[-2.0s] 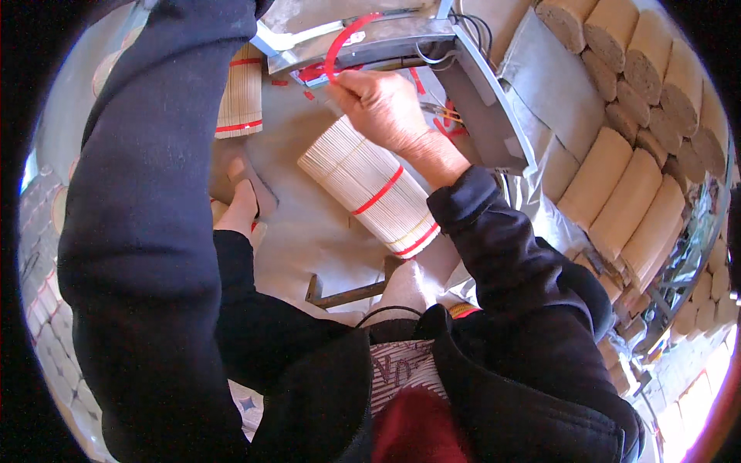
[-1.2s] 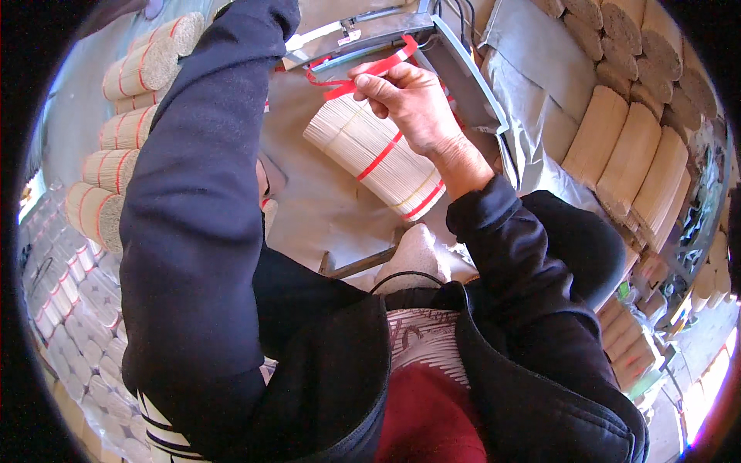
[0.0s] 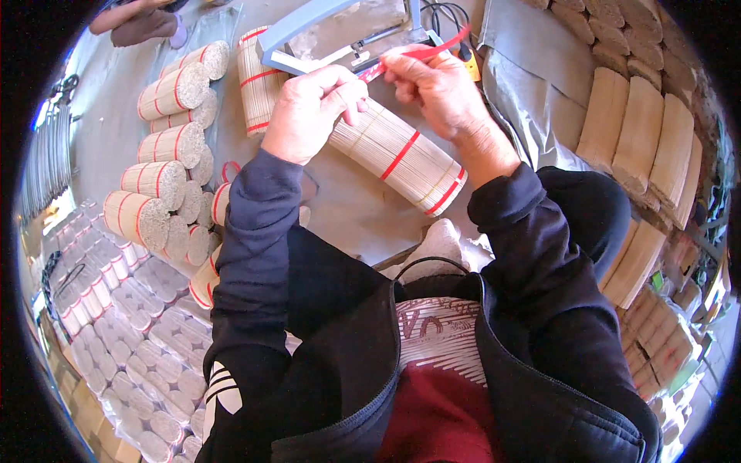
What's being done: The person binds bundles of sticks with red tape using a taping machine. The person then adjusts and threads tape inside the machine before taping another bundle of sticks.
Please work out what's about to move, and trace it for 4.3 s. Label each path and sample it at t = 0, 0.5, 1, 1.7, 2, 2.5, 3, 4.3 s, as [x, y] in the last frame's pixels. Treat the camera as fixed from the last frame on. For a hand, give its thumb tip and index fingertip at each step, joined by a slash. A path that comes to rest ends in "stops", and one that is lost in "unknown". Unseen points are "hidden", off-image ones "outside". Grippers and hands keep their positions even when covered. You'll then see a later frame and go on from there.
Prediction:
red tape strip: [408, 58] [352, 41] [338, 42] [351, 49] [348, 42] [379, 67] [416, 108] [351, 75]
small metal snips: [429, 72] [429, 72] [429, 72] [417, 80] [410, 85] [399, 93] [429, 135] [445, 112]
left hand: [360, 86]/[364, 96] [319, 73]/[331, 76] [320, 72]/[331, 79] [328, 73]/[340, 79] [344, 72]/[350, 76] [360, 84]/[364, 88] [403, 112]/[406, 117] [360, 47]/[362, 40]
right hand: [393, 59]/[384, 64] [418, 99]/[422, 100] [437, 108]/[438, 98] [427, 103]/[424, 97] [435, 110]/[432, 104] [411, 90]/[397, 104] [435, 120]/[420, 136] [350, 82]/[346, 85]

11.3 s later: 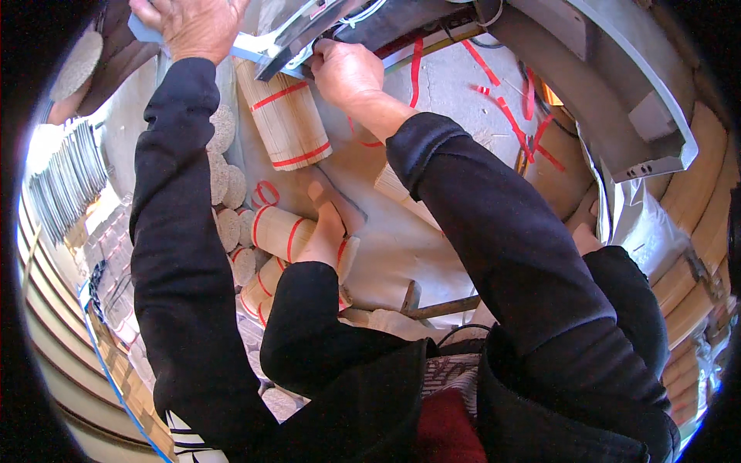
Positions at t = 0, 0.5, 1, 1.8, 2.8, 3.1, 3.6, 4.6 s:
red tape strip: [415, 75] [414, 74] [421, 79] [411, 67] [402, 70] [401, 67] [392, 126] [392, 126]
right hand: [316, 60]/[318, 57] [316, 58]/[317, 57] [319, 58]/[320, 56] [308, 47]/[310, 47] [307, 49]/[307, 45] [305, 49]/[308, 43] outside unknown

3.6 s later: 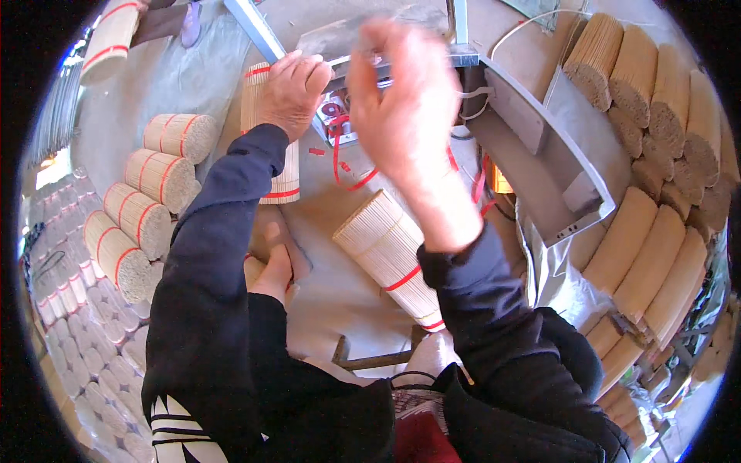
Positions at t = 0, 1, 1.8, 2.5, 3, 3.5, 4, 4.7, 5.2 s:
left hand: [321, 88]/[329, 67] [374, 7]/outside [359, 26]/outside [368, 4]/outside [370, 6]/outside [366, 8]/outside [369, 10]/outside [367, 13]/outside [364, 5]/outside
right hand: [366, 51]/[371, 33] outside [457, 78]/[449, 91] [442, 195]/[444, 185] [436, 165]/[438, 163] [436, 168]/[438, 167] [482, 89]/[492, 85] [452, 66]/[446, 78] outside

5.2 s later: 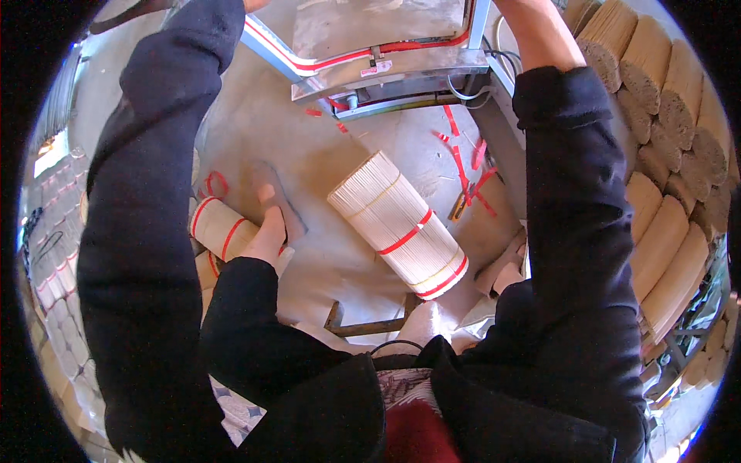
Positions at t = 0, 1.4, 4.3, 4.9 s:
taping machine door with control panel: [500, 133] [500, 133] [475, 102] [404, 128]
grey-blue taping machine: [380, 49] [380, 49] [377, 31] [403, 52]
left hand: outside [324, 86]/[287, 74] [474, 193]/[472, 143] outside

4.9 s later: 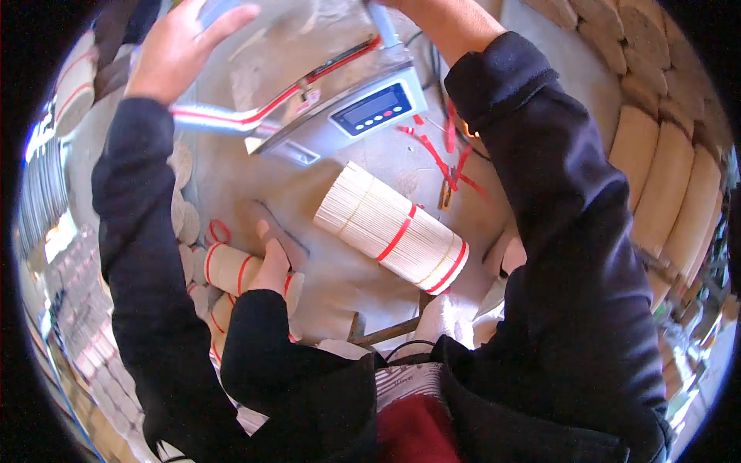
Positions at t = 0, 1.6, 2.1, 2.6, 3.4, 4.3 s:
bundle of sticks with red bands: [391, 228] [391, 228] [391, 226] [374, 243] [362, 306] [364, 328]
grey-blue taping machine: [315, 75] [315, 149] stops
left hand: [238, 16]/[212, 0] [279, 124]/[211, 86] [359, 237]/[371, 235] [339, 257]/[366, 230] [316, 295]/[329, 249] [279, 299]/[340, 251]
right hand: outside [409, 169]/[418, 173] [401, 184]/[413, 193] [379, 216]/[397, 199] [378, 269]/[376, 238] [401, 295]/[376, 258]

